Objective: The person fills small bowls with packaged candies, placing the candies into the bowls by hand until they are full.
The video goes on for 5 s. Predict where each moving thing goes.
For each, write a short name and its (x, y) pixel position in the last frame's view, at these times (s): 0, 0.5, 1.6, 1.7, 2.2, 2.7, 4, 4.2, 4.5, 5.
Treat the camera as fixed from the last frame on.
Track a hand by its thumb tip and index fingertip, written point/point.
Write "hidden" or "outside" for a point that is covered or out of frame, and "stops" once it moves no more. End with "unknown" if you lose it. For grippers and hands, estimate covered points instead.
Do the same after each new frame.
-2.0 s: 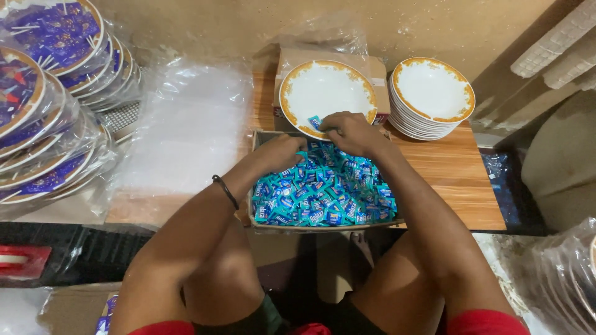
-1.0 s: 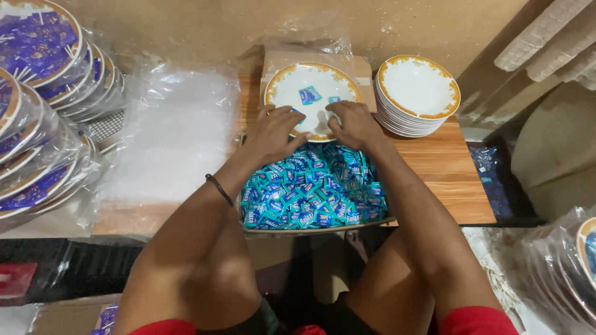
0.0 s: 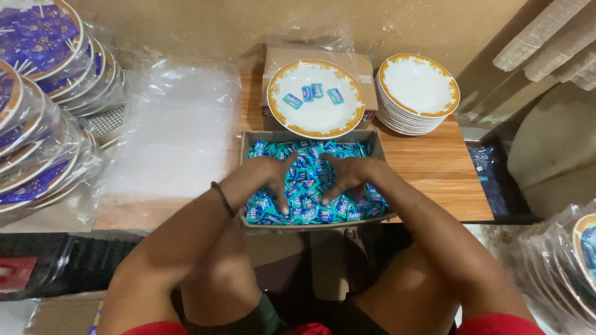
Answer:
small bunch of teal candies: hidden hidden (335, 140) (336, 141) (326, 121) (326, 100) stops
small bunch of teal candies: hidden hidden (289, 149) (286, 149) (282, 142) (287, 142) (316, 105) stops
left hand: (285, 214)/(293, 154) (284, 166)/(299, 148) (284, 153)/(293, 147) (284, 154)/(292, 147) (278, 148)/(286, 138) (286, 148)/(288, 135) (306, 142)/(291, 142) (297, 171)/(289, 141) (300, 175)/(306, 151) (292, 159)/(301, 149)
right hand: (325, 205)/(326, 157) (332, 167)/(322, 154) (337, 147)/(325, 146) (335, 149)/(326, 144) (347, 107)/(331, 99) (331, 120)/(323, 111) (376, 115)/(379, 126) (348, 166)/(355, 158) (316, 177)/(315, 158) (328, 164)/(324, 156)

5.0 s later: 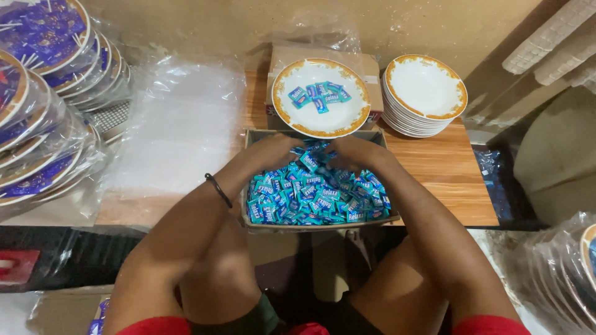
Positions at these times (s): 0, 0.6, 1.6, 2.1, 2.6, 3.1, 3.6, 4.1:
small bunch of teal candies: hidden (337, 152) (340, 122) (333, 113) (331, 105) (330, 101) stops
small bunch of teal candies: hidden hidden hidden (289, 152) (289, 153) (293, 154) (295, 163) (291, 163)
left hand: (295, 159)/(304, 149) (291, 148)/(293, 146) (288, 158)/(293, 153) (287, 159)/(294, 154) (289, 158)/(294, 155) (291, 159)/(300, 160) (287, 176)/(294, 167) (284, 174)/(292, 169)
right hand: (332, 164)/(327, 156) (337, 158)/(330, 162) (340, 118)/(327, 108) (340, 119)/(330, 109) (336, 124)/(327, 121) (336, 124)/(327, 107) (336, 124)/(328, 111) (335, 124)/(329, 112)

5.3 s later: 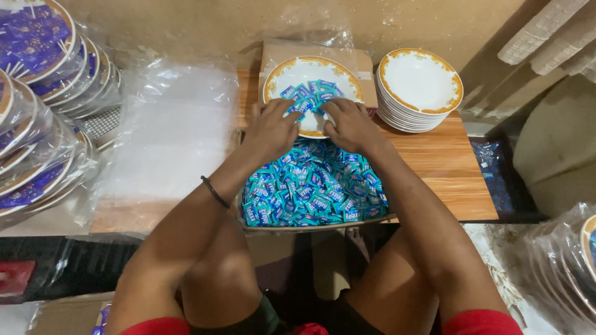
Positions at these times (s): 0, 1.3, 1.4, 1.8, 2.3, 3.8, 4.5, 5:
small bunch of teal candies: hidden hidden hidden hidden (326, 150) (313, 110) (324, 97) (326, 96)
small bunch of teal candies: hidden hidden hidden hidden (293, 148) (290, 129) (310, 106) (303, 99)
left hand: (299, 125)/(301, 114) (286, 171)/(280, 150) (291, 186)/(287, 148) (297, 170)/(303, 155) (295, 154)/(291, 151) (295, 137)/(287, 145) (312, 123)/(311, 112) (317, 123)/(309, 106)
right hand: (327, 122)/(321, 108) (345, 166)/(355, 161) (325, 185)/(332, 168) (325, 166)/(316, 159) (327, 154)/(320, 152) (329, 123)/(319, 120) (337, 116)/(327, 103) (328, 123)/(321, 111)

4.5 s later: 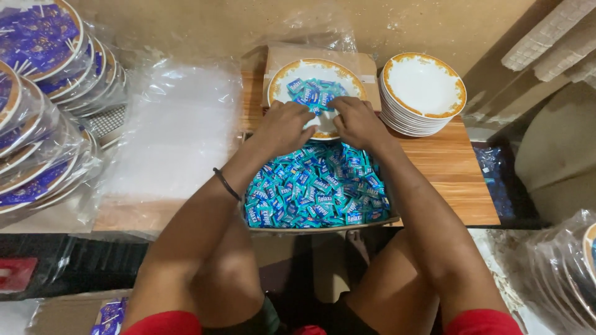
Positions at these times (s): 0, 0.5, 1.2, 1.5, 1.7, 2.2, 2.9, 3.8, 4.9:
small bunch of teal candies: hidden hidden hidden hidden hidden hidden (332, 151) (325, 147) (327, 108)
small bunch of teal candies: hidden hidden hidden hidden hidden hidden (292, 151) (295, 149) (299, 104)
left hand: (314, 125)/(312, 114) (319, 125)/(310, 108) (283, 176)/(270, 166) (297, 206)/(295, 150) (290, 174)/(298, 147) (290, 162)/(293, 157) (291, 160)/(293, 155) (289, 160)/(293, 149) (296, 117)/(297, 98)
right hand: (338, 118)/(328, 105) (329, 125)/(322, 113) (338, 176)/(356, 171) (311, 200)/(320, 163) (318, 180)/(325, 167) (331, 164)/(329, 160) (336, 166)/(335, 160) (330, 154)/(325, 151) (336, 122)/(329, 99)

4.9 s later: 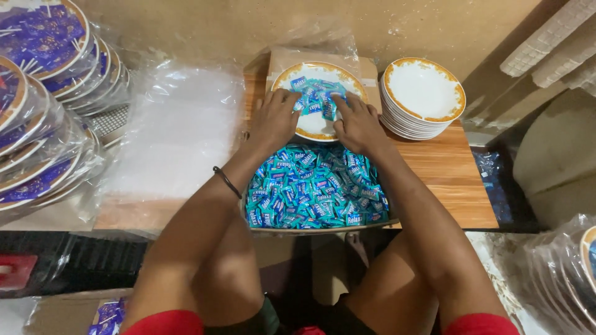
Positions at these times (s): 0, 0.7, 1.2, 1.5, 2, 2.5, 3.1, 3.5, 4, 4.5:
small bunch of teal candies: hidden hidden hidden hidden (332, 154) (335, 115) (331, 111) (328, 107) (322, 110) (322, 110)
small bunch of teal candies: hidden hidden hidden hidden (277, 156) (280, 154) (286, 149) (287, 146) (301, 128) (306, 115)
left hand: (300, 115)/(301, 97) (319, 127)/(313, 107) (287, 175)/(279, 148) (290, 173)/(295, 150) (276, 164)/(279, 152) (278, 158)/(284, 153) (280, 151)/(285, 145) (282, 149)/(286, 144) (296, 132)/(302, 116) (316, 130)/(314, 118)
right hand: (339, 121)/(333, 98) (334, 118)/(332, 109) (340, 168)/(345, 162) (322, 167)/(321, 162) (335, 164)/(335, 166) (353, 119)/(354, 112) (320, 131)/(313, 125) (334, 122)/(329, 108) (341, 122)/(333, 114) (339, 123)/(332, 118)

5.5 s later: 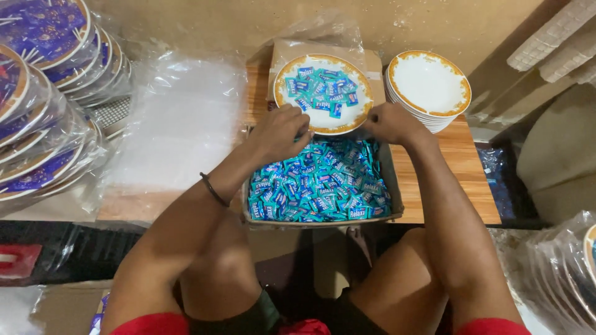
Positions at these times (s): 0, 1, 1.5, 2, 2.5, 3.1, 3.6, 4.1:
small bunch of teal candies: hidden (331, 152) (343, 105) (340, 102) (338, 101) (338, 101) (338, 96) (338, 96)
small bunch of teal candies: hidden hidden hidden (282, 145) (284, 145) (304, 128) (316, 104) (309, 100)
left hand: (309, 137)/(298, 132) (282, 150)/(284, 150) (277, 148)/(277, 151) (280, 151)/(281, 150) (280, 145)/(281, 142) (298, 132)/(304, 123) (317, 131)/(317, 113) (316, 125)/(311, 104)
right hand: (363, 129)/(372, 132) (337, 158)/(331, 158) (363, 111)/(345, 99) (346, 119)/(340, 97) (346, 119)/(340, 93) (345, 119)/(339, 95) (342, 121)/(331, 109) (338, 122)/(330, 109)

